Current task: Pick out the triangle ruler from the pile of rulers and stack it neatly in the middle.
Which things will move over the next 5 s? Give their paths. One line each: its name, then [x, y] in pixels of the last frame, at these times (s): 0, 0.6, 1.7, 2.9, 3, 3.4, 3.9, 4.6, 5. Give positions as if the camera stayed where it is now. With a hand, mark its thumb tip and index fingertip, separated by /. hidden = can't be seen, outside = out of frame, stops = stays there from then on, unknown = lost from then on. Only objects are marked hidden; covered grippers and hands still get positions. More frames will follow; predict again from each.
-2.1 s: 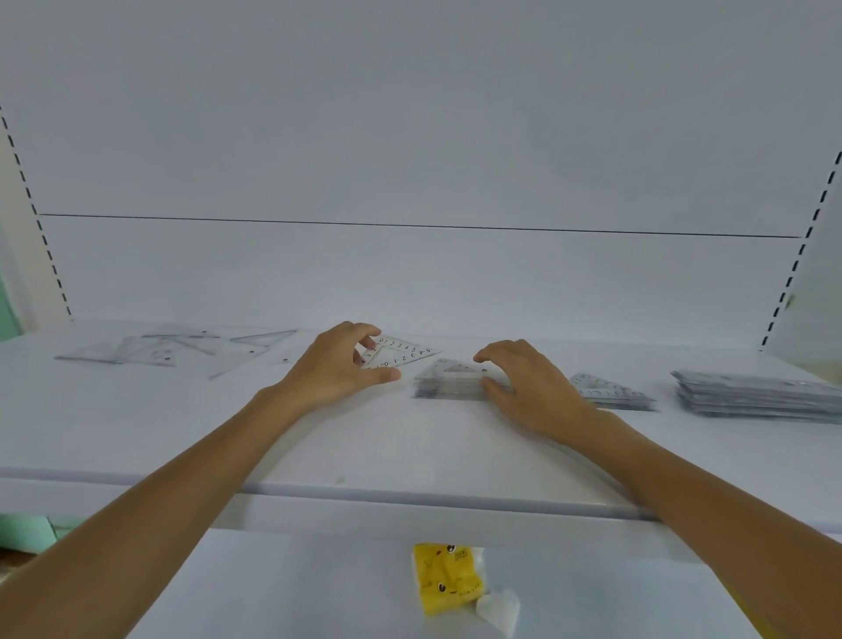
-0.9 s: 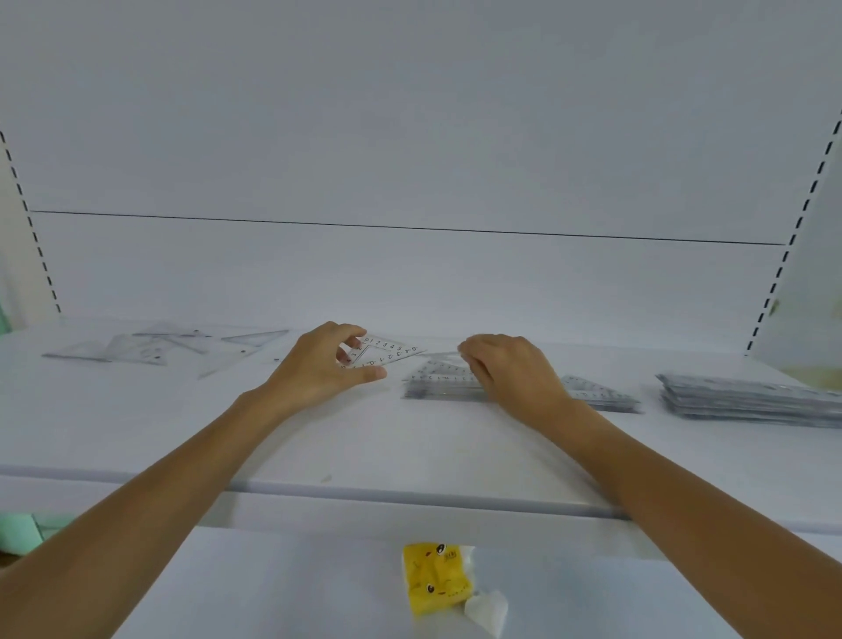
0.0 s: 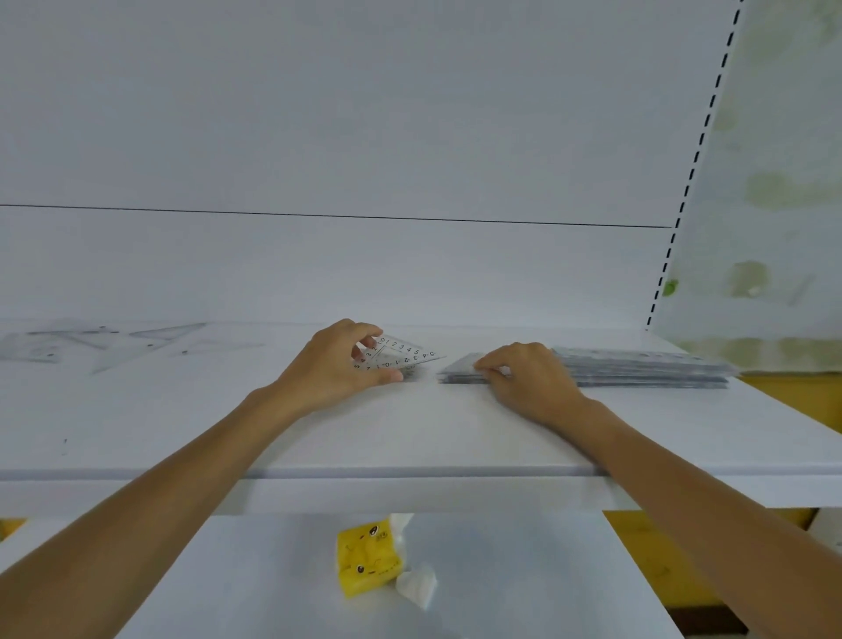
clear triangle ruler with black markings: [397, 352] [483, 348] hidden hidden hidden hidden hidden hidden hidden
long clear triangle ruler: [81, 345] [81, 345] [81, 345] [81, 345] [75, 357] [69, 350] [64, 336] [150, 287] [220, 301]
clear triangle ruler with black dot: hidden hidden hidden [58, 342] [55, 341] [56, 321] [65, 325] [194, 312] [271, 318]
left hand: [402, 373]/[385, 328] [488, 366]/[466, 330] [272, 326]/[269, 309] outside outside outside outside [95, 301]/[105, 267] [186, 305]/[191, 308]
right hand: [490, 367]/[474, 365] [496, 403]/[486, 403] [362, 334]/[355, 331] [67, 336]/[85, 332] [72, 331]/[86, 331] [90, 322]/[82, 322] [70, 341]/[72, 295] [200, 328]/[206, 285] [277, 333]/[281, 290]

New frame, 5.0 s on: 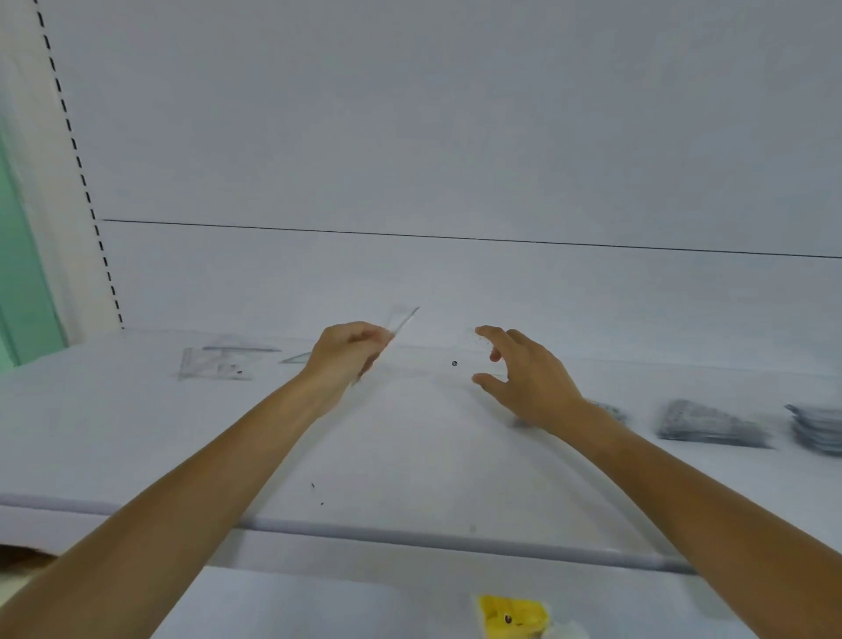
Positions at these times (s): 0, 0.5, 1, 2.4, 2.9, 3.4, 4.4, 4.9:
long clear triangle ruler: [393, 328] [451, 372] [466, 377] [567, 386] [561, 397] [554, 395] stops
clear triangle ruler with black dot: [466, 353] [537, 375] [542, 393] [568, 401] hidden hidden hidden hidden
small clear triangle ruler with black dot: [228, 372] [228, 372] [228, 372] [228, 372] [228, 372] [228, 372] [238, 395] [201, 456]
small clear triangle ruler: hidden [313, 380] [313, 380] [313, 380] [313, 380] [313, 380] [286, 404] [217, 470]
left hand: [385, 337]/[391, 340] [466, 369]/[434, 327] [453, 361]/[445, 337] [551, 376]/[532, 350] [547, 397]/[534, 385] [515, 375]/[509, 351] [204, 394]/[217, 389] [141, 533]/[194, 433]
right hand: [473, 369]/[474, 322] [545, 391]/[545, 348] [546, 407]/[543, 374] [627, 472]/[600, 454] [633, 472]/[606, 459] [601, 455]/[585, 446] [267, 403]/[282, 397] [162, 539]/[228, 469]

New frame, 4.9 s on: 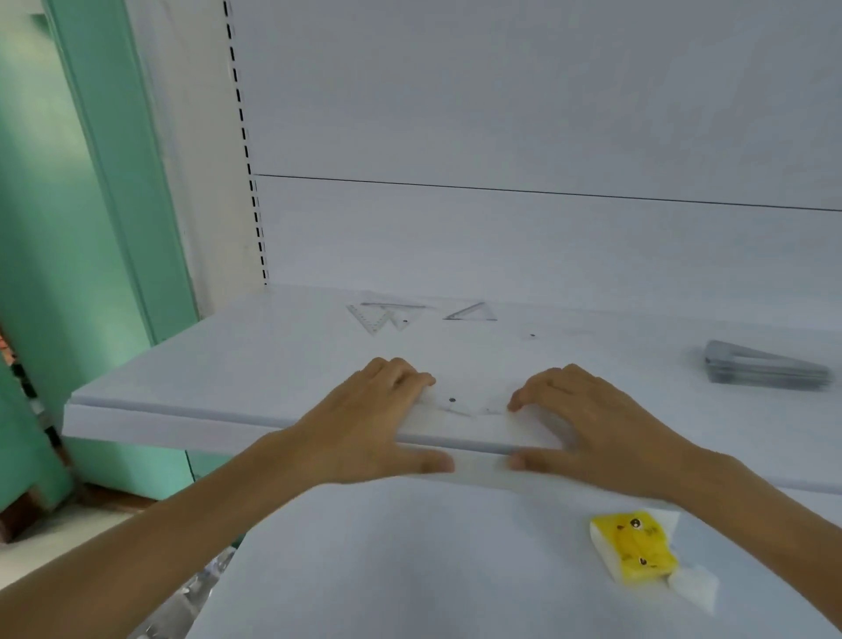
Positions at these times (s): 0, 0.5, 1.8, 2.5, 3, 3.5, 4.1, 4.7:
small clear triangle ruler with black dot: [441, 399] [460, 390] outside outside outside outside outside outside
small clear triangle ruler: [513, 408] [547, 382] outside outside hidden hidden hidden hidden
left hand: [455, 461]/[440, 378] [464, 395]/[476, 369] outside/[835, 335] outside/[840, 327] outside outside [575, 318]/[560, 301] [384, 327]/[375, 305]
right hand: [513, 464]/[502, 410] [560, 393]/[554, 394] outside outside outside outside [728, 333]/[705, 319] [477, 323]/[470, 291]

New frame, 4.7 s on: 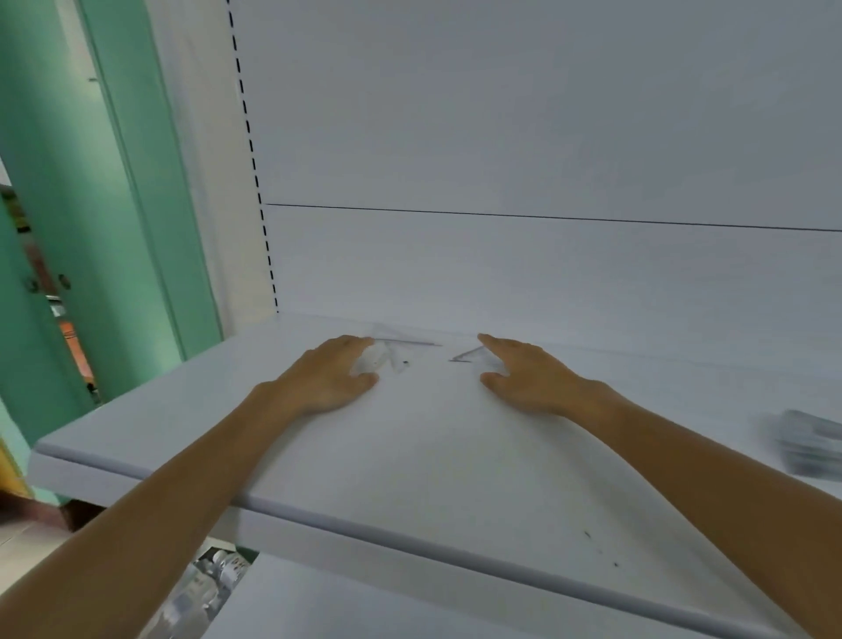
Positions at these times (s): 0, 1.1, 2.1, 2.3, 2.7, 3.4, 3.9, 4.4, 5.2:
clear triangle ruler with black numbers: [371, 357] [374, 486] [591, 424] [710, 427] outside outside outside outside outside
clear triangle ruler with dark edge: [475, 354] [506, 375] [669, 413] [789, 407] outside outside outside hidden hidden
left hand: [376, 371]/[372, 343] [394, 560]/[408, 421] [560, 424]/[582, 361] [681, 451]/[649, 352] outside outside outside outside outside
right hand: [482, 370]/[478, 330] [511, 364]/[487, 359] [660, 404]/[670, 356] [786, 420]/[790, 357] outside outside outside outside outside

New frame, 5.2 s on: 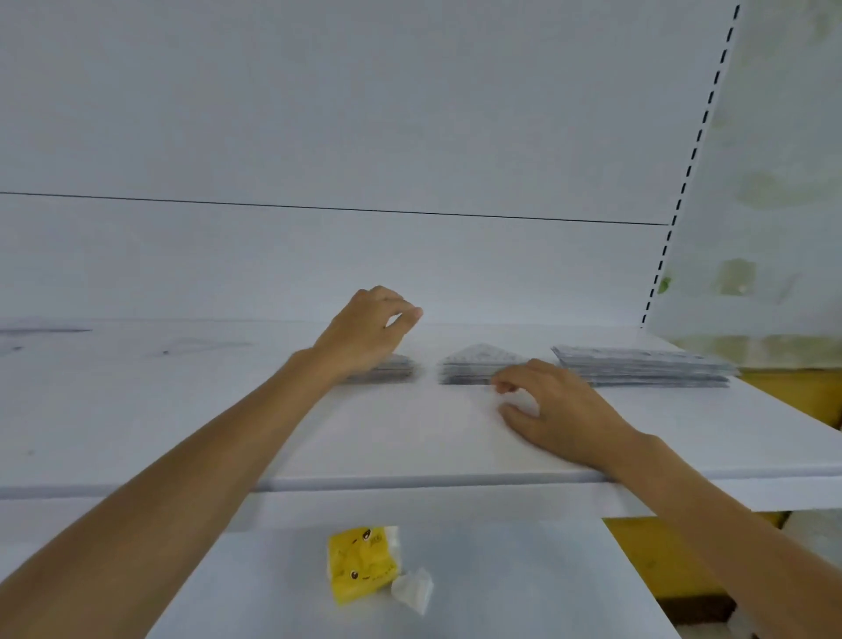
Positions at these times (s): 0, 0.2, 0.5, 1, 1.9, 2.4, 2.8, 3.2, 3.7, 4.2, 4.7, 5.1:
small clear triangle ruler with black dot: [10, 347] [10, 347] [10, 347] [10, 347] outside outside outside outside [6, 380] [203, 362] [263, 375] [259, 380]
long clear triangle ruler with black dot: [192, 347] [192, 347] [192, 347] [192, 347] [139, 368] [66, 403] outside outside [50, 369] [319, 321] [343, 346] [336, 354]
left hand: [414, 309]/[419, 315] [323, 323]/[332, 330] [103, 340]/[113, 344] outside outside outside outside outside outside [182, 375]/[215, 328] [248, 393]/[252, 340] [249, 387]/[249, 340]
right hand: [499, 400]/[487, 379] [419, 353]/[410, 334] [253, 316]/[250, 293] [148, 338]/[173, 321] [102, 374]/[128, 361] [14, 400]/[50, 386] outside outside [12, 384]/[49, 364] [300, 338]/[317, 302] [335, 352]/[336, 330] [330, 356]/[335, 347]

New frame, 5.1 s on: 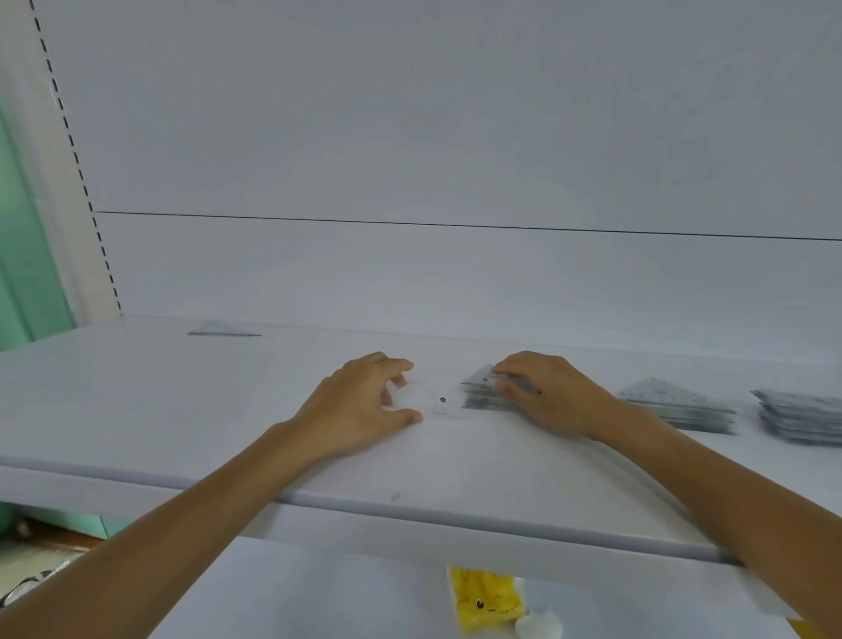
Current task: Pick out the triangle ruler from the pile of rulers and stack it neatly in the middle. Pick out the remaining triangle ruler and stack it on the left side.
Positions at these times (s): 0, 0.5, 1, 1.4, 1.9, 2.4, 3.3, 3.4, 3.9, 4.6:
small clear triangle ruler with black dot: [428, 399] [434, 375] [469, 353] [563, 334] [565, 334] [642, 355] [671, 393] [671, 393] hidden hidden
long clear triangle ruler with black dot: [495, 377] [500, 377] [513, 379] stops
left hand: [425, 408]/[418, 358] [429, 389]/[413, 345] [463, 369]/[442, 325] [557, 345]/[531, 310] [560, 348]/[532, 311] [644, 365]/[614, 330] [678, 359]/[658, 337] [637, 334]/[627, 316] [221, 347]/[229, 348] [164, 334]/[177, 323]
right hand: [494, 380]/[490, 369] [514, 384]/[504, 377] [553, 410]/[534, 391] [634, 443]/[606, 415] [578, 423]/[560, 409] [729, 471]/[698, 457] [759, 462]/[734, 455] [726, 425]/[706, 413] [321, 357]/[323, 351] [231, 331]/[236, 329]

